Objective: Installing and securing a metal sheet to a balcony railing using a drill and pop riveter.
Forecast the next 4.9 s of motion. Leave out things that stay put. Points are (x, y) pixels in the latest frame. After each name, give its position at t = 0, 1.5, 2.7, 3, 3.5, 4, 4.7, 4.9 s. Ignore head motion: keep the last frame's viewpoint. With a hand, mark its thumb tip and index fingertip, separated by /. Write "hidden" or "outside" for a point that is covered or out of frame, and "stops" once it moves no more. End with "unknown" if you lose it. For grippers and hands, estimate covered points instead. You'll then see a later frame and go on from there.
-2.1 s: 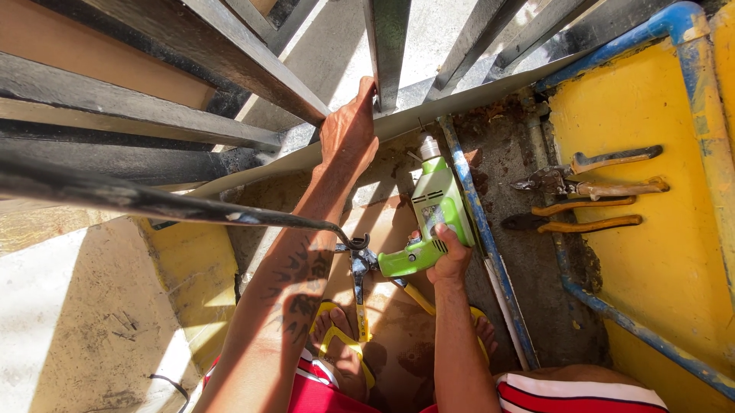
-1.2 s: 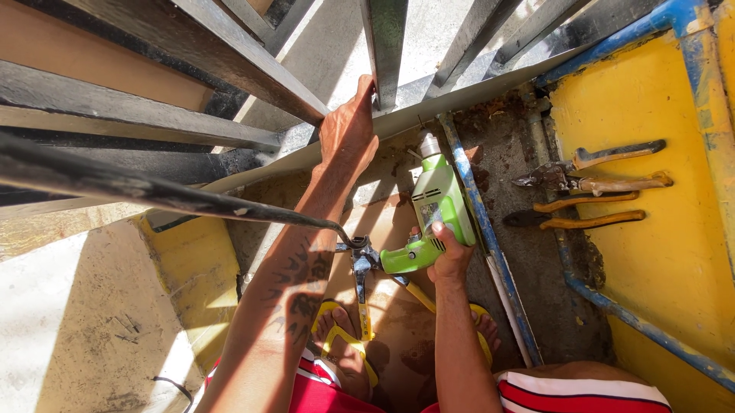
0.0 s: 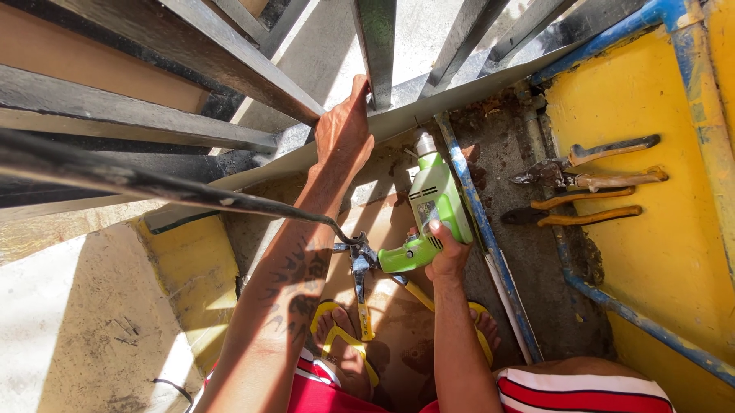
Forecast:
green corded electric drill: (433, 209) (435, 210) (418, 278) (404, 273) (402, 284) (376, 311) (356, 264) (358, 263)
pop riveter with yellow handles: (364, 273) (364, 273) (364, 273) (361, 265) (311, 219) (386, 198) (390, 176) (392, 168)
left hand: (365, 113)/(367, 82) (363, 110)/(372, 69) (322, 236)/(321, 240) (353, 284)/(340, 274) (300, 221)/(292, 201) (373, 201)/(374, 179) (358, 199)/(357, 167) (358, 201)/(354, 164)
right hand: (435, 224)/(441, 205) (459, 215)/(430, 202) (440, 269)/(416, 269) (422, 266)/(404, 266) (410, 271)/(395, 272) (420, 239)/(422, 222) (409, 158)/(392, 151) (410, 150)/(391, 143)

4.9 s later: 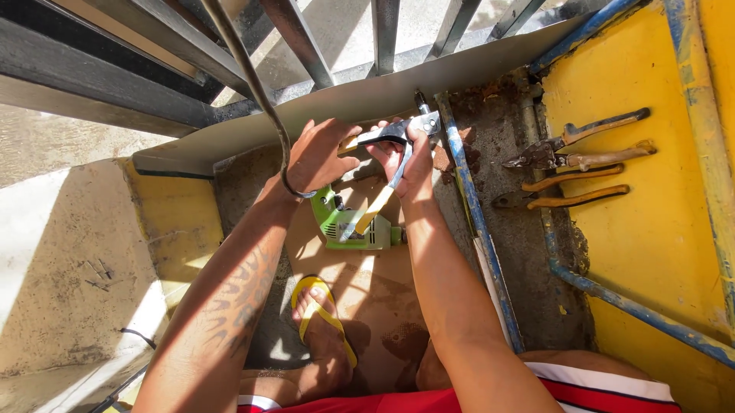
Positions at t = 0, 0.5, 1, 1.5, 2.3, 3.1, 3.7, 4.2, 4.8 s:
green corded electric drill: (351, 227) (350, 225) (349, 222) (350, 218) (360, 217) (345, 243) (341, 231) (343, 228) (352, 215)
pop riveter with yellow handles: (394, 140) (394, 129) (395, 124) (390, 124) (394, 126) (383, 126) (388, 124) stops
left hand: (358, 166)/(358, 130) (377, 196)/(351, 107) (342, 158)/(341, 126) (354, 134)/(346, 125) (357, 157)/(352, 111) (289, 261)/(346, 223) (367, 190)/(333, 110) (349, 146)/(332, 137) (362, 172)/(335, 114)
right hand: (413, 128)/(395, 120) (415, 107)/(401, 110) (422, 97)/(405, 99) (420, 96)/(399, 99) (409, 122)/(381, 110) (407, 110)/(390, 107) (408, 97)/(391, 112) (407, 107)/(396, 119) (421, 111)/(388, 111)

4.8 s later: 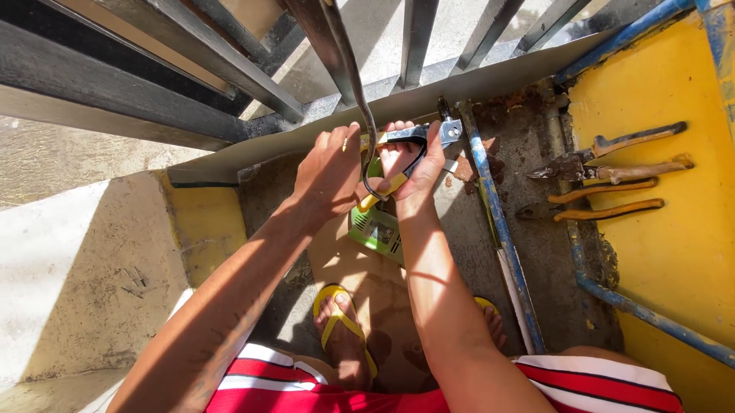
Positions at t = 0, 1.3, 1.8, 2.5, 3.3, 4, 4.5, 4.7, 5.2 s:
green corded electric drill: (374, 228) (339, 262) (313, 294) (364, 299) (345, 280) (348, 306) stops
pop riveter with yellow handles: (413, 142) (550, 66) (575, 45) (448, 229) (428, 219) (404, 226) (415, 197) (442, 202) (487, 149)
left hand: (384, 186)/(358, 129) (431, 358)/(421, 375) outside (396, 286)/(391, 268) (335, 262)/(332, 239) (184, 232)/(186, 229) (118, 287)/(113, 291) (111, 288)/(118, 292) (291, 205)/(291, 191)
right hand: (441, 124)/(408, 124) (536, 87)/(536, 85) (569, 47)/(595, 42) (453, 234)/(460, 219) (439, 224)/(445, 216) (423, 224)/(428, 211) (436, 199)/(448, 181) (454, 206)/(475, 190) (492, 159)/(507, 130)

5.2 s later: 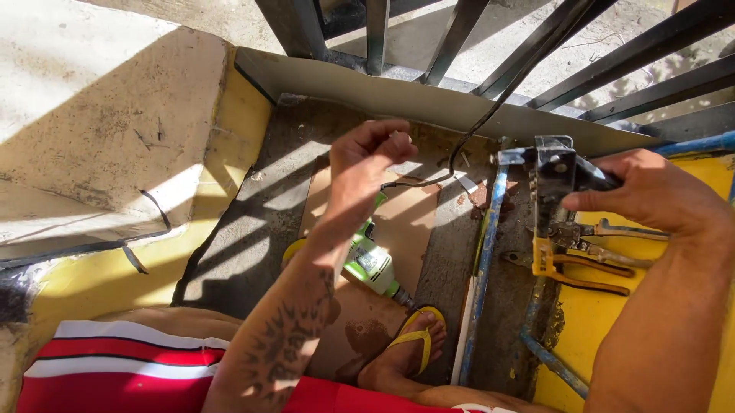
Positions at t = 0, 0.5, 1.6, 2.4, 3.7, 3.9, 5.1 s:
green corded electric drill: (369, 260) (369, 260) (369, 260) (367, 263) (628, 120) (627, 128) (669, 171)
pop riveter with yellow handles: (563, 189) (491, 169) (479, 179) (321, 214) (366, 248) stops
small metal pop rivet: hidden (405, 118) (432, 129) (291, 161) (349, 208) stops
left hand: (404, 138)/(405, 127) (403, 121)/(410, 109) (426, 135)/(434, 118) (314, 201)/(314, 208) (373, 108)/(385, 77) (313, 85)/(320, 81) (288, 74)/(279, 65)
right hand: (564, 198)/(579, 185) (495, 187)/(490, 176) (482, 192)/(474, 192) (344, 231)/(334, 218) (607, 202)/(650, 149) (626, 202)/(627, 160) (648, 231)/(632, 154)

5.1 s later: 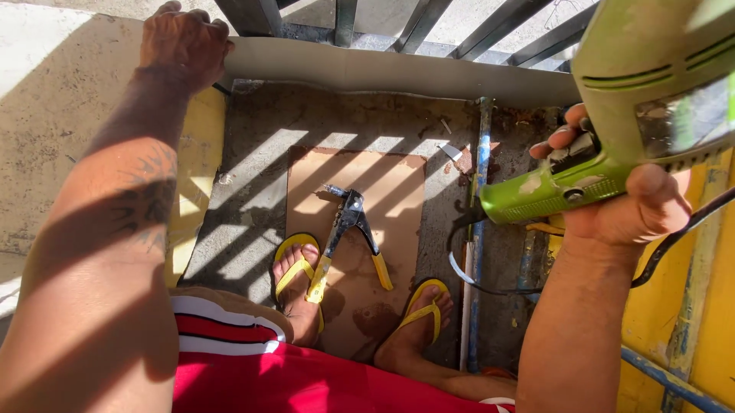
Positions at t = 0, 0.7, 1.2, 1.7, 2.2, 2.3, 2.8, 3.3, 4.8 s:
green corded electric drill: (655, 103) (501, 120) (723, 207) (453, 198) (389, 198) (385, 194) (382, 171) (389, 183) (398, 180)
left hand: (230, 52)/(217, 42) (222, 28)/(215, 32) (351, 75)/(344, 63) (336, 72)/(344, 53) (296, 63)/(299, 49) (297, 65)/(298, 53) (307, 59)/(304, 54) (293, 55)/(294, 48) (201, 65)/(198, 40)
right hand: (640, 172)/(614, 90) (500, 247)/(487, 145) (668, 285)/(633, 170) (463, 217)/(451, 183) (402, 206)/(384, 191) (394, 203)/(383, 189) (396, 182)/(379, 171) (400, 197)/(388, 179) (412, 191)/(394, 175)

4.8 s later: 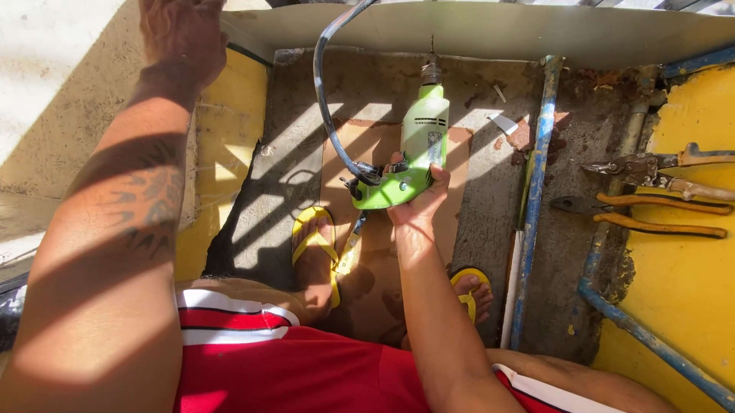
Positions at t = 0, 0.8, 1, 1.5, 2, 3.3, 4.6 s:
green corded electric drill: (419, 149) (418, 154) (421, 155) (440, 165) (493, 170) (504, 164) (503, 163)
right hand: (434, 162)/(417, 144) (431, 170)/(415, 148) (436, 173)/(419, 150) (450, 180)/(436, 155) (490, 194)/(490, 159) (510, 183)/(505, 159) (525, 179)/(502, 158)

